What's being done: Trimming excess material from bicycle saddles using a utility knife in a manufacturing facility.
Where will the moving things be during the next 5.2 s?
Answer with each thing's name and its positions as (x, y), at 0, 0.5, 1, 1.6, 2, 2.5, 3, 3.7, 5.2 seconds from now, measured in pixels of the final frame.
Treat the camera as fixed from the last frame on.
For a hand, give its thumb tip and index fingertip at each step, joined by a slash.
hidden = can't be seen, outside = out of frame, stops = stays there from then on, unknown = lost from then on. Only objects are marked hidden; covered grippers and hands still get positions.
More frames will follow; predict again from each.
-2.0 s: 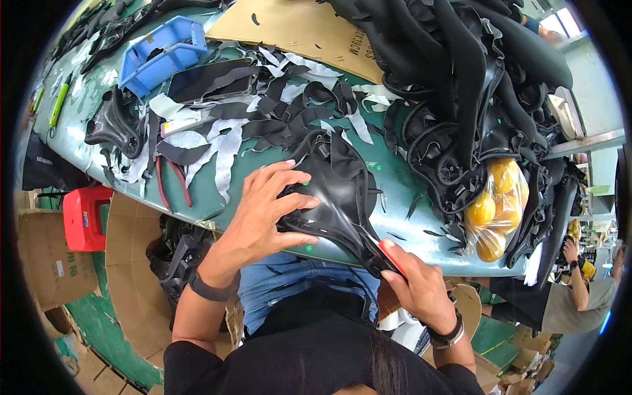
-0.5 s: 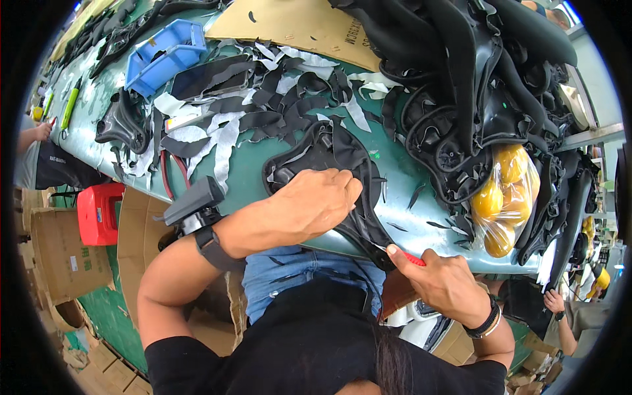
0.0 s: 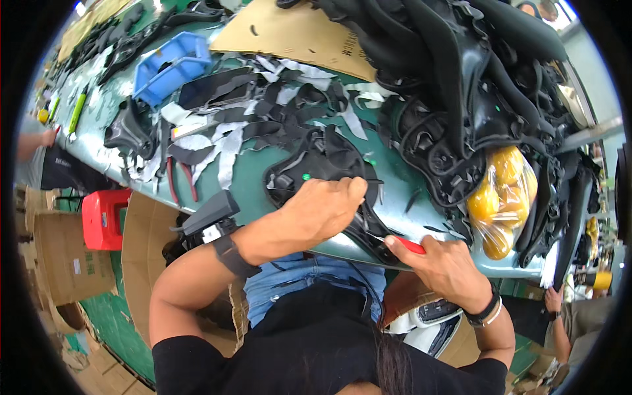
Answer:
red utility knife: (407, 245) (256, 224) (202, 252) (238, 258) (248, 268) (240, 259) (198, 257) (163, 213) (372, 189)
red-handled pliers: (178, 172) (178, 172) (190, 162) (285, 250) (295, 256) (287, 257) (154, 106) (177, 149) (177, 149)
black bicycle saddle: (328, 183) (301, 207) (301, 207) (301, 207) (301, 207) (301, 207) (301, 207) (301, 207) (297, 190)
left hand: (356, 197)/(348, 189) (241, 231)/(259, 211) (190, 239)/(198, 237) (240, 270)/(249, 258) (252, 280)/(257, 267) (243, 270)/(253, 261) (196, 253)/(212, 250) (145, 228)/(164, 185) (290, 177)/(293, 168)
right hand: (419, 263)/(392, 240) (271, 268)/(265, 213) (186, 177)/(200, 161) (285, 269)/(293, 251) (300, 273)/(305, 255) (287, 274)/(300, 262) (156, 105)/(159, 117) (171, 228)/(165, 201) (364, 201)/(363, 182)

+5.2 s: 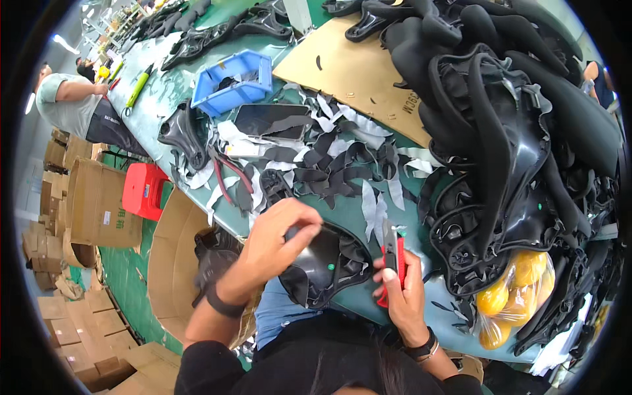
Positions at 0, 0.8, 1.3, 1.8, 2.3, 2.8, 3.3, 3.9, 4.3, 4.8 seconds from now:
red utility knife: (392, 261) (380, 269) (380, 290) (381, 275) (370, 288) (357, 300) (358, 247) (351, 233) (415, 264) (380, 290)
black bicycle saddle: (318, 257) (300, 237) (300, 236) (295, 235) (317, 248) (305, 261) (303, 272) (312, 266) (316, 261) (318, 255)
strip of saddle cover material: hidden hidden hidden hidden hidden hidden hidden hidden (375, 275) (354, 265)
left hand: (317, 237)/(322, 229) (338, 265)/(333, 264) (336, 269)/(335, 263) (361, 238)/(358, 246) (333, 197)/(334, 172) (329, 237)/(322, 223) (327, 243)/(318, 228) (325, 237)/(314, 222) (343, 257)/(338, 240) (349, 269)/(344, 267)
right hand: (381, 271)/(386, 250) (382, 285)/(360, 259) (380, 310)/(379, 283) (378, 300)/(382, 268) (362, 302)/(383, 273) (352, 320)/(367, 287) (350, 271)/(371, 239) (350, 259)/(364, 235) (385, 278)/(403, 259) (386, 307)/(385, 277)

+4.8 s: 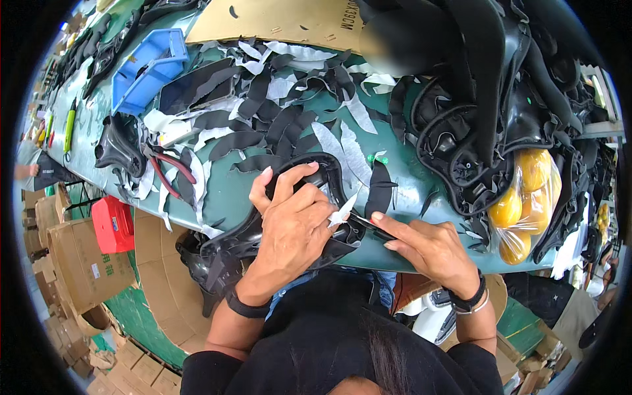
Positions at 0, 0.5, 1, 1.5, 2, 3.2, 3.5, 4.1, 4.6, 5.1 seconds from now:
red utility knife: (380, 231) (376, 251) (377, 242) (374, 268) (363, 204) (372, 208) (393, 221) (384, 207) (420, 183) (476, 122)
black bicycle saddle: (296, 212) (296, 210) (291, 209) (302, 232) (297, 237) (319, 225) (315, 219) (272, 222) (133, 9) (133, 9)
black bicycle saddle: hidden hidden hidden hidden hidden hidden hidden outside outside (210, 16)
strip of saddle cover material: (342, 211) (310, 206) hidden hidden hidden hidden hidden hidden hidden hidden
left hand: (338, 217)/(331, 216) (318, 212)/(314, 217) (274, 195)/(260, 170) (296, 246)/(277, 226) (289, 248)/(267, 227) (325, 192)/(299, 206) (271, 167)/(269, 181) (226, 199)/(226, 184) outside (152, 13)/(163, 8)
right hand: (394, 249)/(382, 214) (383, 275)/(387, 234) (381, 262)/(385, 224) (371, 278)/(378, 238) (351, 243)/(360, 193) (393, 236)/(357, 193) (404, 248)/(374, 206) (358, 228)/(371, 180) (396, 202)/(408, 178) (461, 142)/(470, 100)

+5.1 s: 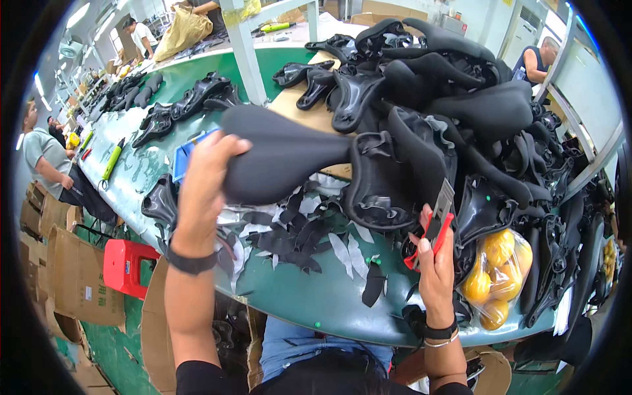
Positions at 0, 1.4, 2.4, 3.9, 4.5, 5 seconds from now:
red utility knife: (436, 225) (380, 302) (371, 328) (371, 292) (354, 296) (361, 320)
black bicycle saddle: (276, 153) (320, 286) (316, 280) (299, 311) (283, 289) (281, 286)
left hand: (244, 138)/(246, 133) (302, 328)/(317, 295) (307, 320)/(311, 293) (301, 294)/(305, 272) (316, 300)/(312, 300) (309, 299)/(308, 295)
right hand: (424, 240)/(435, 210) (365, 321)/(380, 297) (385, 350)/(367, 321) (365, 306)/(368, 287) (366, 306)/(337, 289) (375, 339)/(360, 317)

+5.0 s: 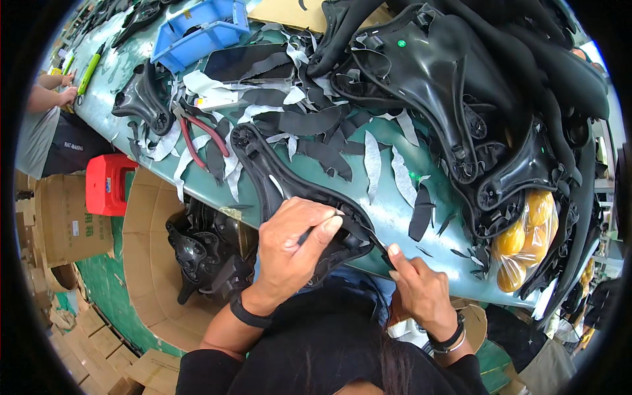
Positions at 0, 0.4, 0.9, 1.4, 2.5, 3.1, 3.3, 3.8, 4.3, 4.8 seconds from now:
red utility knife: (385, 252) (384, 230) (387, 242) (391, 227) (346, 217) (386, 145) (415, 198) (402, 225) (387, 230) (423, 206)
black bicycle saddle: (291, 197) (294, 211) (314, 202) (289, 200) (287, 214) (350, 227) (351, 224) (351, 211) (293, 223) (145, 9)
black bicycle saddle: (338, 28) (338, 28) (338, 28) (338, 28) (338, 28) (338, 28) (338, 28) (338, 28) (338, 28) (355, 12)
left hand: (335, 222)/(332, 216) (364, 182)/(361, 188) (319, 168)/(320, 130) (282, 214)/(277, 174) (285, 232)/(267, 210) (363, 178)/(353, 167) (358, 181)/(345, 179) (289, 139)/(291, 153) (267, 185)/(266, 184) (340, 19)/(326, 22)
right hand: (395, 278)/(387, 250) (395, 261)/(394, 226) (384, 264)/(394, 229) (393, 246)/(390, 210) (339, 253)/(347, 205) (382, 181)/(390, 134) (418, 224)/(416, 170) (406, 258)/(406, 216) (380, 238)/(396, 214) (406, 220)/(418, 200)

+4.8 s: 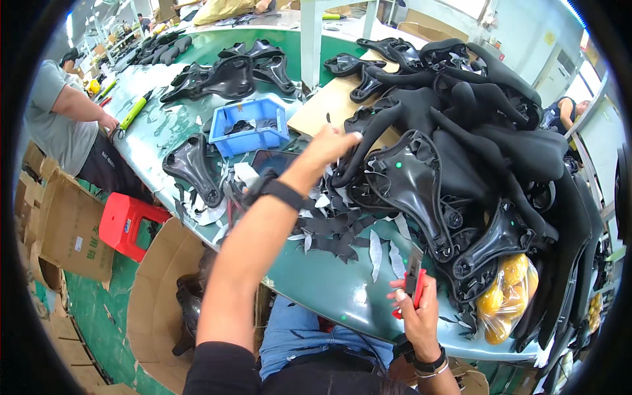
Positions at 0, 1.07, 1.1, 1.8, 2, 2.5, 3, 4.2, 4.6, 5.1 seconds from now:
red utility knife: (412, 281) (404, 312) (402, 313) (396, 323) (401, 335) (372, 321) (408, 323) (388, 288) (389, 292) (354, 289)
black bicycle saddle: (367, 133) (335, 278) (335, 278) (330, 271) (330, 271) (337, 281) (330, 278) (335, 298) (330, 276) (323, 272)
left hand: (357, 138)/(345, 138) (354, 332)/(369, 309) (350, 328)/(365, 306) (355, 304)/(360, 295) (355, 297)/(354, 292) (317, 321)/(323, 289) (327, 317)/(324, 290) (345, 285)/(348, 266) (362, 297)/(353, 293) (357, 303)/(359, 298)
right hand: (399, 292)/(408, 277) (404, 326)/(411, 301) (403, 328)/(407, 301) (401, 345)/(390, 315) (410, 355)/(395, 327) (389, 338)/(363, 315) (418, 338)/(409, 311) (382, 301)/(388, 284) (383, 311)/(389, 292) (370, 302)/(369, 279)

